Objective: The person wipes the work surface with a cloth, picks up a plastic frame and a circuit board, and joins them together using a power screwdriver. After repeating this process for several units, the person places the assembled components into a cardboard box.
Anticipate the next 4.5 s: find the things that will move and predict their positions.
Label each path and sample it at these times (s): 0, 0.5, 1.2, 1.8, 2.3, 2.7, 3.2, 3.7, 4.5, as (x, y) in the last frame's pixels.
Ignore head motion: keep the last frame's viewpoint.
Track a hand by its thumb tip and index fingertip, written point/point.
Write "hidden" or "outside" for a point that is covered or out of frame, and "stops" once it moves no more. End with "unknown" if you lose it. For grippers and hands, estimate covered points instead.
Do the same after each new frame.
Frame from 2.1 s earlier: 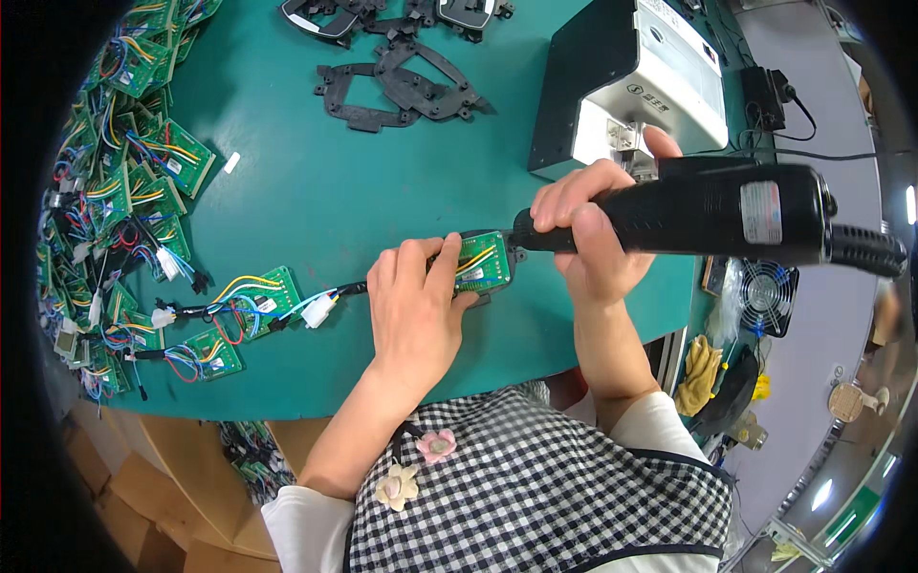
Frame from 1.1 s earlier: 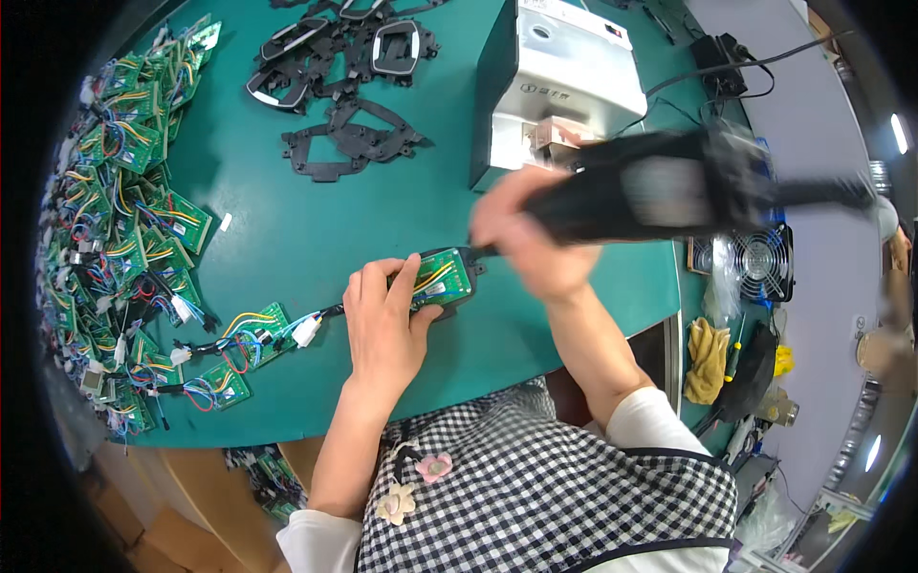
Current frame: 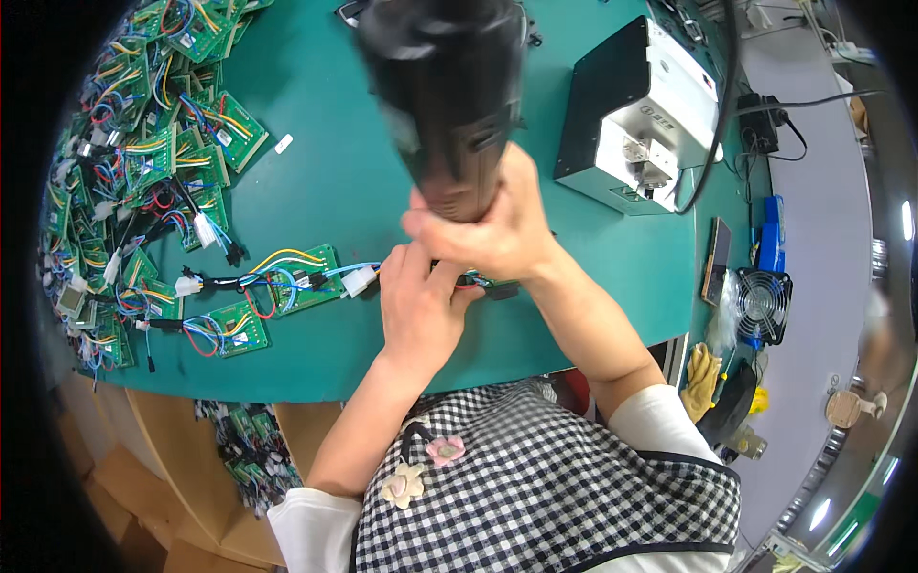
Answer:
black power screwdriver: (445, 93) (778, 168) (649, 217) (762, 244) (693, 259) (687, 256) (785, 203) (778, 177) (697, 238)
green wired circuit board: (473, 278) (492, 243) (487, 229) (433, 187) (375, 164) stops
black plastic frame: (491, 288) (498, 248) (481, 256) (440, 193) (381, 171) stops
black plastic frame: (470, 96) (470, 96) (470, 96) (470, 96) (463, 85) (497, 261) (522, 270) stops
green wired circuit board: (303, 279) (303, 279) (303, 279) (303, 279) (303, 279) (303, 279) (359, 239) (479, 257) (508, 265)
left hand: (472, 290)/(462, 267) (455, 270)/(459, 244) (466, 256)/(471, 253) (388, 187)/(396, 172) (413, 92)/(429, 79) (477, 307)/(477, 290) (355, 276)/(333, 213) (449, 289)/(459, 225) (480, 294)/(491, 244)
right hand: (414, 231)/(418, 156) (720, 141)/(760, 114) (505, 253)/(562, 152) (703, 235)/(744, 155) (623, 258)/(661, 201) (629, 258)/(691, 199) (727, 172)/(787, 154) (702, 161)/(715, 139) (567, 242)/(594, 173)

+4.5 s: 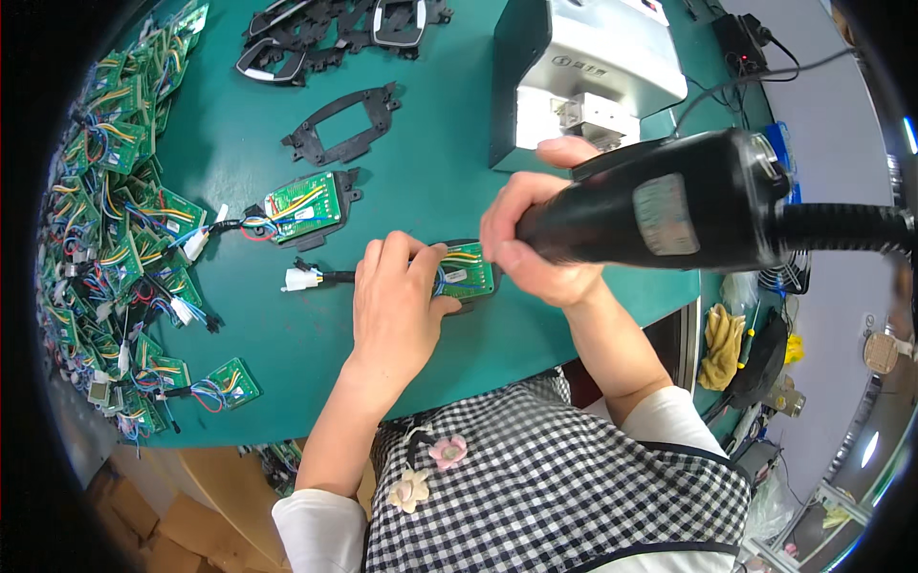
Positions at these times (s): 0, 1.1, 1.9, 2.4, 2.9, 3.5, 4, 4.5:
black power screwdriver: (660, 208) (641, 255) (627, 166) (551, 103) (357, 109) (753, 115) (615, 284) (576, 264)
black plastic frame: (466, 275) (464, 276) (456, 276) (453, 279) (458, 295) (461, 273) (459, 273) (440, 275)
green wired circuit board: (459, 271) (460, 267) (454, 267) (452, 272) (449, 284) (456, 268) (455, 266) (436, 268)
left hand: (443, 304)/(438, 252) (442, 297)/(436, 250) (442, 299)/(423, 275) (446, 306)/(424, 279) (443, 297)/(424, 272) (410, 287)/(420, 258) (431, 291)/(441, 258) (417, 290)/(433, 267)
right hand: (489, 248)/(504, 157) (498, 305)/(515, 175) (450, 216)/(557, 69) (401, 209)/(461, 49) (343, 245)/(333, 154) (642, 120)/(713, 52) (467, 294)/(564, 160) (444, 301)/(476, 160)

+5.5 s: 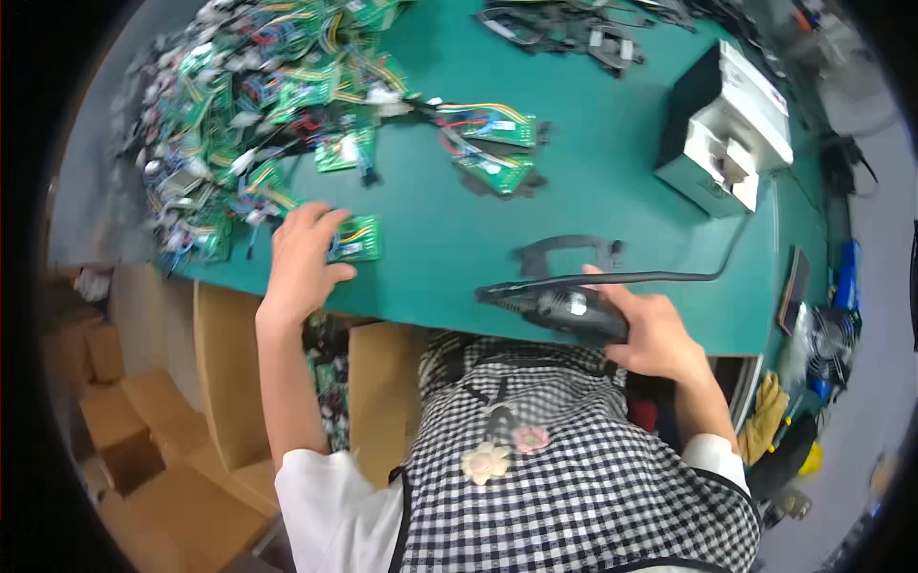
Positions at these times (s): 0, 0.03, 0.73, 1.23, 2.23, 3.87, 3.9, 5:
black power screwdriver: (567, 308) (569, 305) (831, 194) (779, 231) (840, 210) (790, 223) (782, 222) (728, 174)
black plastic frame: (569, 258) (569, 258) (569, 258) (575, 268) (569, 273) (584, 265) (587, 264) (592, 277)
green wired circuit board: (354, 239) (350, 240) (590, 234) (576, 260) (571, 265) (582, 259) (585, 258) (590, 269)
left hand: (340, 270)/(341, 219) (336, 272)/(336, 221) (573, 260)/(581, 212) (563, 287)/(568, 235) (562, 291)/(569, 239) (556, 278)/(556, 249) (560, 278)/(560, 252) (570, 281)/(568, 250)
right hand: (620, 341)/(598, 273) (622, 336)/(604, 266) (757, 168)/(796, 115) (713, 209)/(772, 171) (796, 169)/(836, 159) (723, 186)/(777, 150) (710, 198)/(772, 156) (619, 183)/(676, 118)

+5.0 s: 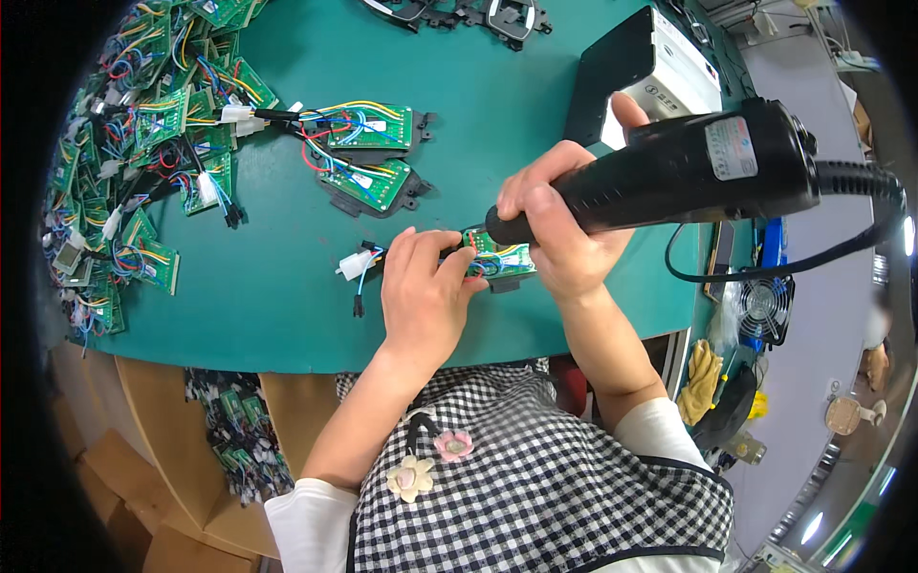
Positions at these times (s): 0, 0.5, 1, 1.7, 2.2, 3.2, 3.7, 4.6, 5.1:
black power screwdriver: (667, 172) (631, 110) (562, 88) (765, 158) (662, 236) (683, 232) (672, 256) (686, 260) (788, 206)
black plastic frame: (502, 261) (501, 265) (497, 276) (496, 249) (498, 244) (475, 85) stops
green wired circuit board: (499, 254) (499, 261) (486, 265) (489, 243) (496, 236) (469, 81) stops
black plastic frame: (393, 11) (393, 11) (393, 11) (393, 11) (393, 11) (393, 11) outside (496, 264) (496, 264)
green wired circuit board: (162, 119) (162, 119) (162, 119) (162, 119) (162, 119) (162, 119) (162, 119) (181, 110) (214, 138)
left hand: (475, 282)/(468, 252) (473, 290)/(469, 260) (474, 290)/(469, 258) (439, 262)/(456, 237) (457, 255)/(479, 242) (318, 164)/(339, 103) (381, 38)/(395, 4) (151, 148)/(164, 97) (223, 189)/(184, 126)
right hand: (521, 188)/(600, 97) (487, 171)/(543, 66) (450, 186)/(474, 116) (695, 139)/(746, 107) (527, 246)/(621, 150) (591, 261)/(632, 169) (597, 272)/(632, 201) (632, 242)/(689, 203) (738, 161)/(793, 154)

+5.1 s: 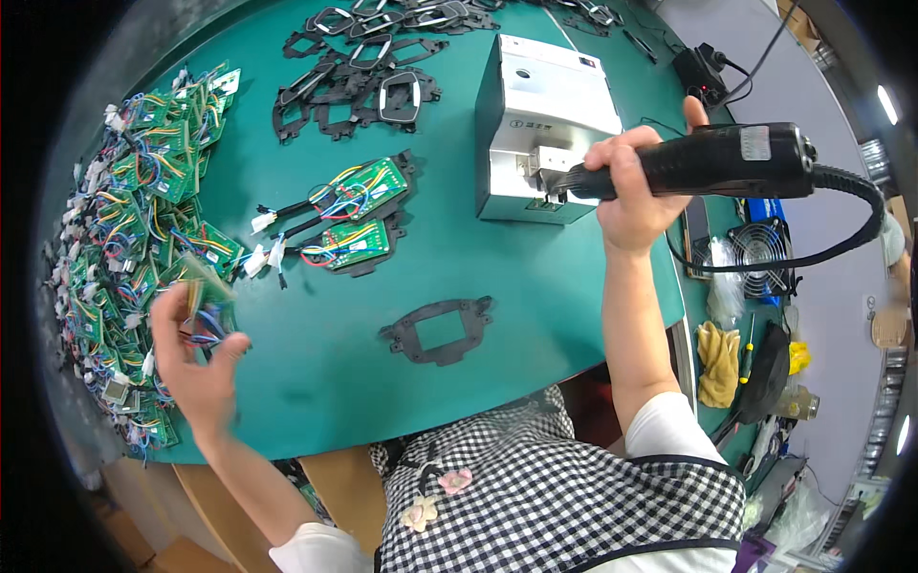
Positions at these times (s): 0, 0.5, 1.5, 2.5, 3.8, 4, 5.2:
black power screwdriver: (703, 162) (672, 124) (605, 222) (609, 257) (523, 241) (693, 126) (674, 174)
black plastic frame: (438, 331) (438, 331) (463, 327) (459, 321) (447, 328) (458, 316) (463, 312)
green wired circuit board: (205, 297) (412, 317) (459, 323) (455, 317) (442, 321) (452, 312) (458, 308)
left hand: (225, 328)/(182, 289) (399, 351)/(383, 303) (445, 358)/(440, 309) (441, 350)/(432, 302) (436, 349)/(429, 299) (427, 342)/(400, 270) (438, 346)/(420, 315)
right hand: (622, 148)/(691, 101) (604, 134)/(622, 80) (488, 281)/(512, 189) (505, 302)/(561, 197) (475, 323)/(455, 289) (610, 123)/(667, 72) (551, 184)/(588, 115)

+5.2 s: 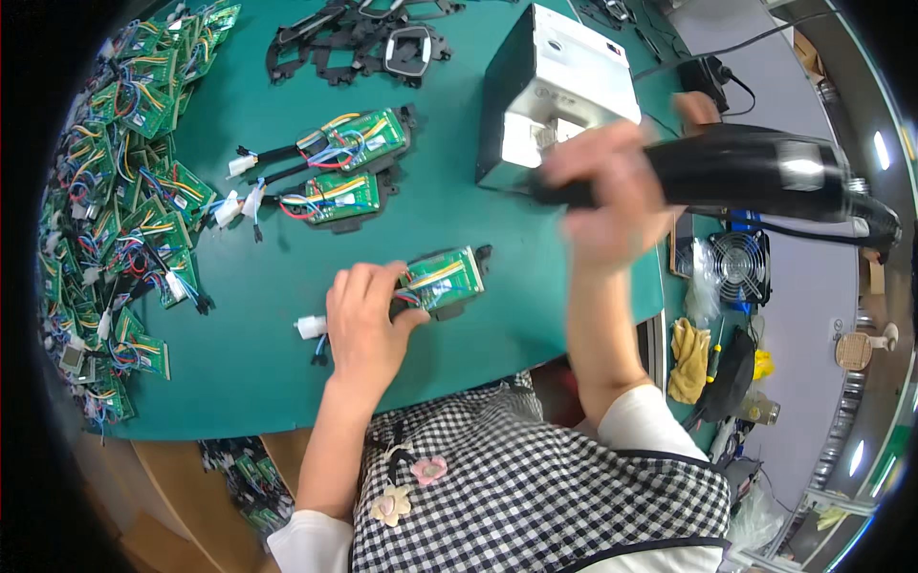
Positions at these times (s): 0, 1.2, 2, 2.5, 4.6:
black power screwdriver: (710, 172) (524, 262) (606, 243) (628, 224) (718, 161)
black plastic frame: (448, 284) (420, 293) (389, 197) (370, 130) (370, 130)
green wired circuit board: (442, 279) (420, 277) (371, 132) stops
black plastic frame: (409, 52) (409, 52) (412, 44) (430, 278) (411, 286)
left hand: (417, 318)/(402, 282) (404, 289)/(413, 281) (428, 80)/(399, 59) (397, 278)/(394, 259) (268, 327)/(263, 276)
right hand: (585, 157)/(632, 97) (409, 320)/(414, 212) (525, 270)/(557, 200) (577, 223)/(611, 175) (622, 153)/(657, 96)

